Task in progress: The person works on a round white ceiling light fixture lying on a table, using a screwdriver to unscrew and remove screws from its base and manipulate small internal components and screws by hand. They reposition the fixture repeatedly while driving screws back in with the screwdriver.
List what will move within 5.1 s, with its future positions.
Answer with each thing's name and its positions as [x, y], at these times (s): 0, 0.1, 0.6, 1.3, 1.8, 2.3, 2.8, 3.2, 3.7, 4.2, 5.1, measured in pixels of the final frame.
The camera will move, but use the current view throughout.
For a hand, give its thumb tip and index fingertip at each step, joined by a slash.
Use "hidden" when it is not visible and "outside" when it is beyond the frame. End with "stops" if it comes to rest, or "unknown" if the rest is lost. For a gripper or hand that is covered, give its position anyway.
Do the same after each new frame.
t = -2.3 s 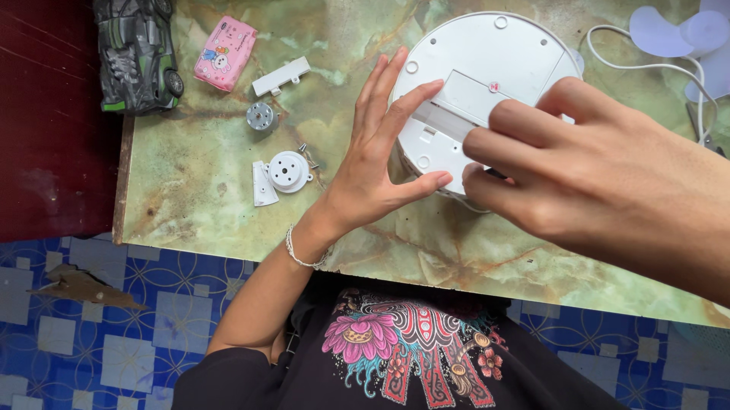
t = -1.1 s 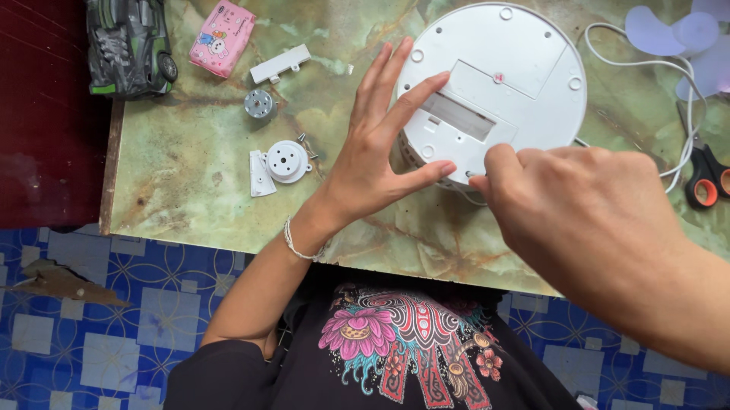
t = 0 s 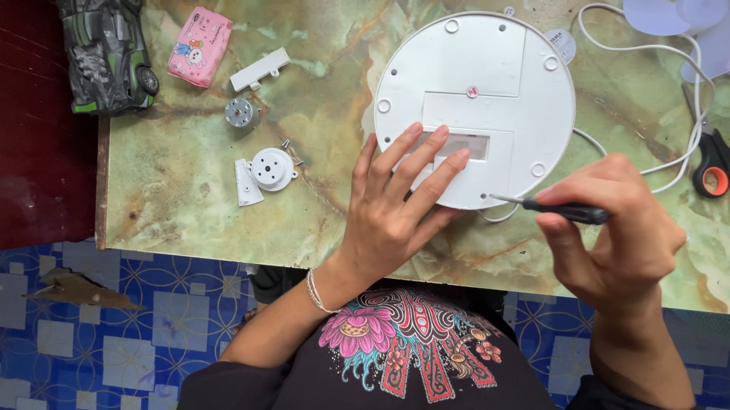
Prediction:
round white plastic fixture: [474, 110] [474, 111] [472, 114] [463, 106] [470, 101] [462, 103] [462, 109] [460, 101] [456, 104] [451, 103] [459, 99]
small black screwdriver: [550, 207] [542, 206] [505, 201] [495, 205] [501, 188] [499, 182] [497, 182] [496, 182] [494, 183] [487, 191] [624, 80]
left hand: [454, 208]/[461, 154] [454, 209]/[461, 155] [461, 218]/[460, 154] [482, 202]/[486, 187] [495, 201]/[508, 177] [503, 190]/[509, 164] [494, 203]/[502, 190] [481, 204]/[506, 194] [484, 188]/[479, 175] [484, 194]/[488, 172] [384, 76]/[384, 47]
right hand: [535, 201]/[566, 189] [522, 199]/[550, 187] [492, 218]/[497, 194] [489, 227]/[494, 176] [506, 191]/[526, 174] [503, 178]/[524, 162] [496, 203]/[493, 190] [493, 193]/[498, 175] [488, 183]/[493, 164] [497, 197]/[484, 164] [617, 87]/[628, 81]

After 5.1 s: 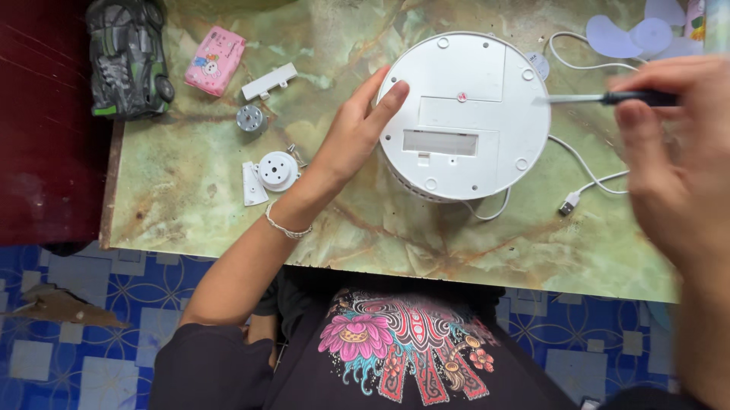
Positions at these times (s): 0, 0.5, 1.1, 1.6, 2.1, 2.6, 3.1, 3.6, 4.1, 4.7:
round white plastic fixture: [463, 116] [438, 111] [404, 77] [405, 78] [408, 78] [410, 66] [416, 58] [418, 60] [423, 58] [424, 57]
small black screwdriver: [613, 98] [528, 142] [437, 185] [445, 185] [416, 180] [417, 157] [424, 161] [443, 161] [458, 161] [437, 145]
left hand: [398, 92]/[394, 69] [386, 77]/[389, 35] [363, 32]/[361, 28] [360, 33]/[361, 34] [366, 31]/[365, 34] [359, 1]/[356, 33] outside/[357, 25] [362, 13]/[364, 12] [360, 3]/[370, 20] outside/[364, 24]
right hand: [607, 104]/[615, 99] [536, 147]/[535, 136] [462, 184]/[445, 175] [468, 190]/[432, 175] [452, 191]/[413, 177] [465, 161]/[429, 140] [446, 177]/[440, 150] [442, 171]/[458, 166] [485, 175]/[446, 147] [471, 155]/[439, 138]

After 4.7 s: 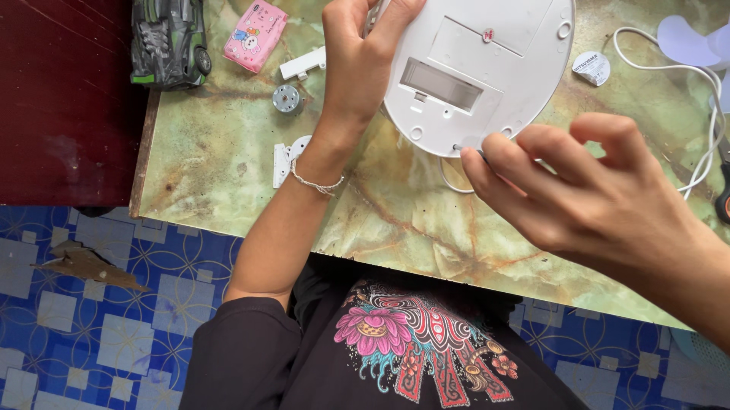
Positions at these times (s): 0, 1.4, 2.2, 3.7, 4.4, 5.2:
round white plastic fixture: [477, 57] [480, 47] [493, 113] [487, 121] [484, 121] [555, 181]
small black screwdriver: [481, 154] [491, 141] [598, 66] [591, 104] [601, 101] [699, 97]
left hand: outside/[416, 17] outside/[413, 9] [434, 48]/[454, 49] [324, 165]/[318, 162] [366, 114]/[369, 115] [429, 194]/[423, 187]
right hand: [518, 168]/[485, 146] [479, 144]/[512, 162] [622, 67]/[595, 67] [605, 115]/[587, 112] [613, 113]/[594, 109] [715, 108]/[669, 114]

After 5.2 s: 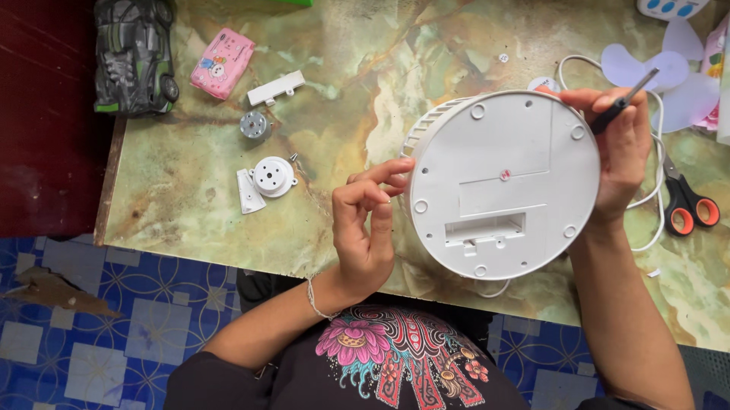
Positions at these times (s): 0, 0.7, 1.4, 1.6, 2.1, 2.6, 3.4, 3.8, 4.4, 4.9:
round white plastic fixture: [502, 184] [466, 180] [431, 170] [433, 177] [434, 170] stops
small black screwdriver: [620, 104] [578, 122] [527, 167] [537, 180] [544, 178] [553, 161] [572, 102] [570, 113] [542, 144] [593, 94]
small silver screw: hidden hidden [332, 97] [325, 113] [329, 145] [336, 129] hidden hidden hidden hidden
left hand: [387, 202]/[382, 195] [358, 174]/[356, 166] [326, 94]/[338, 92] [316, 113]/[322, 106] [326, 144]/[325, 135] [332, 129]/[336, 124] [349, 109]/[347, 110] [421, 121]/[436, 108] [478, 138]/[496, 131] [404, 153]/[380, 73]
right hand: [634, 114]/[599, 119] [593, 126]/[563, 131] [535, 174]/[526, 170] [545, 189]/[540, 174] [544, 186]/[556, 165] [556, 176]/[561, 152] [574, 118]/[586, 104] [539, 126]/[529, 129] [491, 142]/[504, 140] [556, 104]/[567, 102]

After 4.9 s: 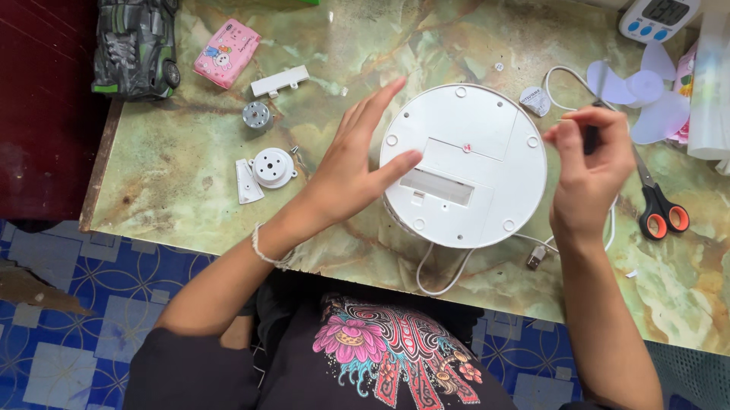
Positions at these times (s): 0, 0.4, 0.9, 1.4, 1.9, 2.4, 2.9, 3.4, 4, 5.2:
round white plastic fixture: [463, 166] [449, 174] [431, 174] [434, 171] [430, 168] [449, 176] stops
small black screwdriver: [594, 114] [557, 135] [560, 125] [571, 120] [566, 123] [559, 109] [564, 119] stops
white rectangular battery cover: [279, 80] [279, 80] [277, 87] [332, 76] [452, 171] [448, 181] [447, 210] [447, 208] [446, 207] [434, 200]
small silver screw: hidden hidden hidden hidden hidden [539, 131] [541, 143] [539, 145] stops
left hand: [417, 158]/[400, 79] [282, 112]/[278, 88] [270, 74]/[275, 67] [339, 102]/[348, 71] [449, 190]/[459, 156] [450, 206]/[459, 168] [436, 225]/[442, 204] [437, 224]/[441, 203] [440, 221]/[434, 204] [418, 222]/[416, 211]
right hand: [559, 121]/[570, 119] [519, 141]/[539, 133] [531, 126]/[542, 125] [541, 131]/[553, 130] [540, 139]/[550, 132] [539, 134]/[548, 127] [543, 141]/[551, 133] [540, 142]/[545, 137] stops

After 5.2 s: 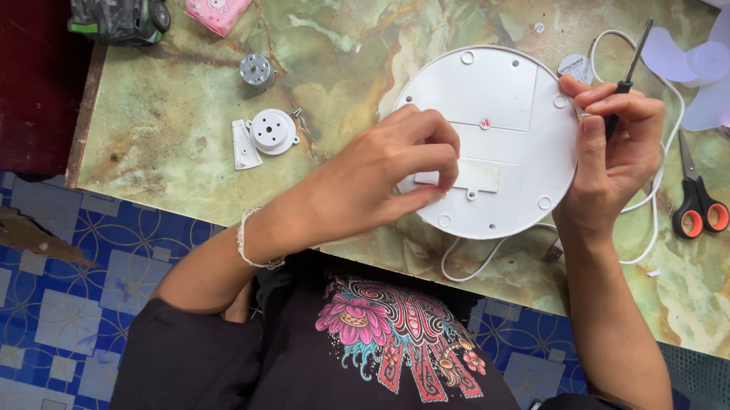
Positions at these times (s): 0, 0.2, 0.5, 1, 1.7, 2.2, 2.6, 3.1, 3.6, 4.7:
round white plastic fixture: [485, 142] [486, 141] [487, 142] [500, 145] stops
small black screwdriver: [624, 87] [624, 86] [626, 88] [673, 142] [591, 181] [571, 183] [577, 183] [533, 164] [525, 170] [555, 152]
white rectangular battery cover: [462, 175] [467, 175] [468, 176] [470, 176] [492, 184] [479, 187] [485, 183] [490, 176] [490, 169] [491, 164]
small silver screw: [585, 115] [586, 114] [586, 115] [565, 150] [534, 202] [518, 202] [523, 202] [497, 196] hidden hidden
left hand: [437, 196]/[436, 184] [441, 200]/[444, 184] [427, 210]/[446, 183] [445, 209]/[478, 179] [446, 227]/[476, 200] [441, 231]/[464, 211] [454, 209]/[481, 186] [458, 200]/[474, 182] [463, 205]/[473, 183] [467, 210]/[492, 176]
right hand: [587, 113]/[596, 107] [589, 111]/[600, 106] [587, 114]/[600, 106] [603, 162]/[623, 149] [538, 197]/[561, 196] [525, 195]/[544, 198] [525, 195]/[548, 193] [516, 193]/[512, 180] [517, 202]/[508, 183] [541, 177]/[538, 162]

